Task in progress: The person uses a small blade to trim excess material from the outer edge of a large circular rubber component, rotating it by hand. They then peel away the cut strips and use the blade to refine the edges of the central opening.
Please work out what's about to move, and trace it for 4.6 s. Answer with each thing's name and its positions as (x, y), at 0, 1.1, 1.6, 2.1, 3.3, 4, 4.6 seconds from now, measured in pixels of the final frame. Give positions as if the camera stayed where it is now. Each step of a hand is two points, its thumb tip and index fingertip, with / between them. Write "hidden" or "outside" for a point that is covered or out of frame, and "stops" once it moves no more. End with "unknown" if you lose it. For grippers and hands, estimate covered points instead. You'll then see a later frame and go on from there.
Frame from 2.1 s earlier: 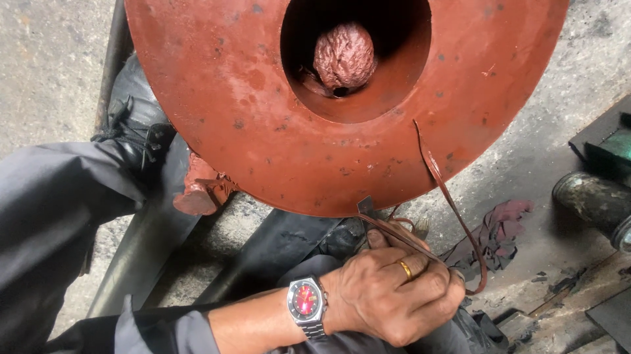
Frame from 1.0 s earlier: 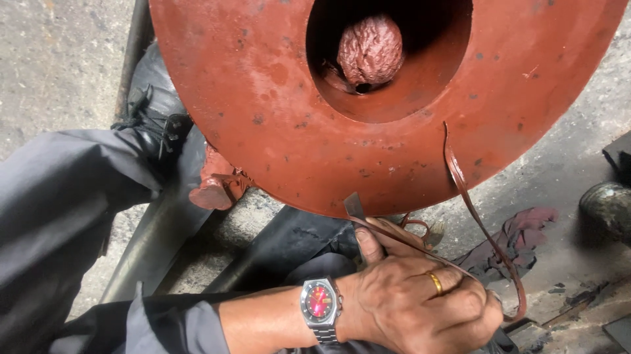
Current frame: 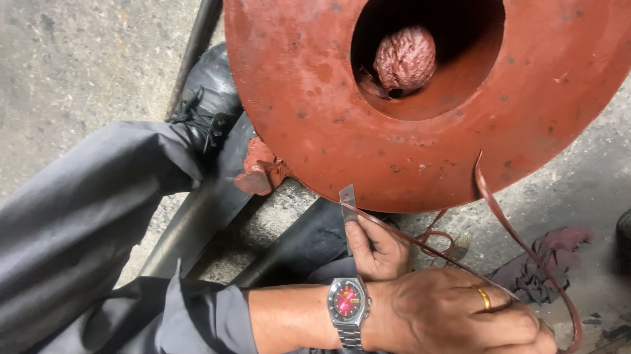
small metal blade: (349, 206) (319, 207) (371, 227) (442, 254) (332, 220) (177, 59) (224, 145)
thin red rubber strip: (547, 275) (538, 262) (472, 266) (418, 270) stops
left hand: (507, 336)/(521, 331) outside/(535, 342) (480, 298)/(500, 285) (237, 180)/(189, 145) (240, 133)/(238, 130) (211, 238)/(215, 215) (208, 211)/(227, 179)
right hand: (352, 226)/(354, 210) (320, 221)/(324, 214) (366, 276)/(370, 269) (433, 275)/(445, 265) (328, 262)/(330, 229) (205, 115)/(190, 81) (241, 209)/(214, 152)

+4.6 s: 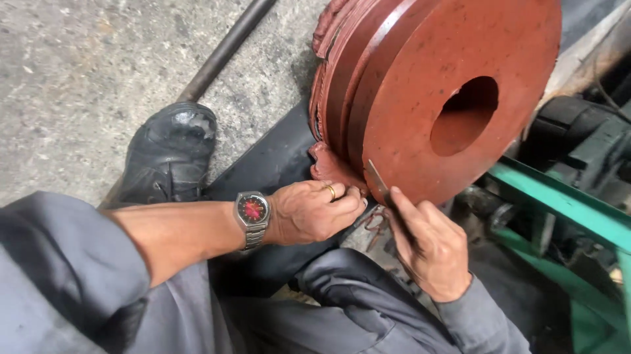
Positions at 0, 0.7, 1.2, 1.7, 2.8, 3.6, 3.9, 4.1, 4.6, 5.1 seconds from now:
small metal blade: (380, 183) (367, 183) (366, 183) (362, 181) (361, 184) (361, 182) (357, 176) (355, 176) (355, 180) (351, 176)
right hand: (389, 216)/(394, 190) (384, 222)/(381, 190) (377, 225)/(375, 192) (376, 213)/(377, 186) (377, 222)/(376, 186) (373, 212)/(374, 187) (372, 213)/(371, 179) (369, 213)/(368, 177) (368, 211)/(364, 193) (367, 209)/(360, 186)

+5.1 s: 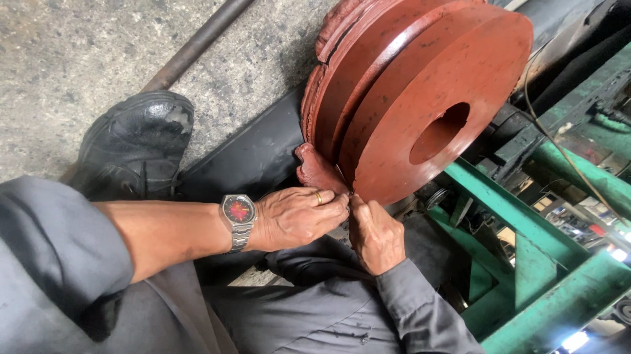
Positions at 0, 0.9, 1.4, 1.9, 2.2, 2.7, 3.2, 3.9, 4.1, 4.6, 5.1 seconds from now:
large red rubber wheel: (417, 104) (417, 104) (417, 104) (417, 104) (417, 104) (417, 104) (417, 104) (401, 135) (384, 150) (362, 133) (315, 155)
small metal blade: (345, 183) (343, 183) (433, 220) (494, 215) (500, 219) (507, 214) (528, 209) (479, 163) (462, 156) (453, 138) (415, 126)
left hand: (322, 223)/(344, 209) (320, 225)/(343, 211) (318, 225)/(342, 217) (309, 229)/(346, 200) (315, 219)/(346, 201) (308, 216)/(349, 206) (307, 133)/(289, 79) outside/(317, 39) (352, 15)/(338, 51) (283, 71)/(269, 26) (116, 150)/(91, 144)
right hand: (356, 218)/(354, 197) (347, 218)/(350, 212) (421, 245)/(436, 235) (476, 240)/(495, 239) (481, 245)/(499, 242) (491, 239)/(523, 227) (522, 226)/(534, 212) (470, 179)/(473, 164) (457, 171)/(457, 155) (451, 153)/(448, 138) (419, 145)/(408, 128)

